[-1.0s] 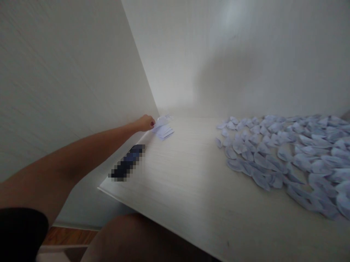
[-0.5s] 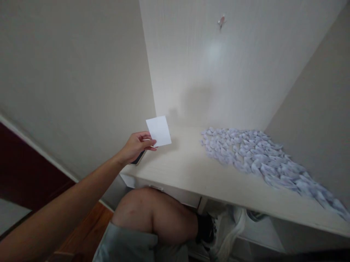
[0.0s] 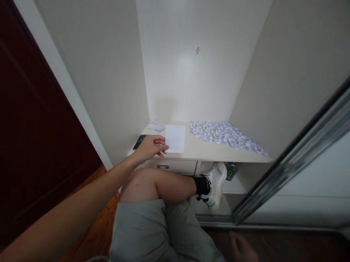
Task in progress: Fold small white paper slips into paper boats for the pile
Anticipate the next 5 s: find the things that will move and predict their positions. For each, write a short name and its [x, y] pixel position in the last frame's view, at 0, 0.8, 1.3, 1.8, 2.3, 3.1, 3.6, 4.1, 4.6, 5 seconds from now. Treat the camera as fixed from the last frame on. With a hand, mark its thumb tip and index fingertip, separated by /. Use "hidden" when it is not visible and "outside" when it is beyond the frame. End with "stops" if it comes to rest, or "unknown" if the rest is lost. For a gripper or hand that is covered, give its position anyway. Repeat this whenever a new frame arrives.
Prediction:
small white paper slip: [175, 139] [177, 131] [175, 133] [182, 137] [177, 133] [177, 131] [177, 133] stops
left hand: [172, 148]/[166, 145] [172, 127]/[167, 123] [173, 132]/[170, 130] [177, 139]/[179, 138] [175, 131]/[173, 135] [174, 129]/[172, 128] [175, 131]/[172, 130] stops
right hand: [228, 225]/[228, 222] [181, 132]/[181, 131] [179, 131]/[181, 130] [179, 132]/[179, 133] [181, 131]/[177, 130] [177, 132]/[178, 135] [177, 132]/[176, 134] [177, 132]/[177, 134] stops

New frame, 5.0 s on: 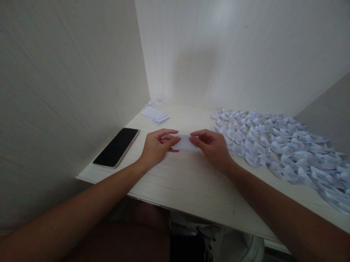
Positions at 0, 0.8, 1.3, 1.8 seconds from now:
small white paper slip: [185, 143] [185, 144] [185, 146] [186, 150]
right hand: [189, 138]/[189, 136] [188, 139]/[187, 137] [187, 142]/[186, 141] [186, 145]/[190, 152]

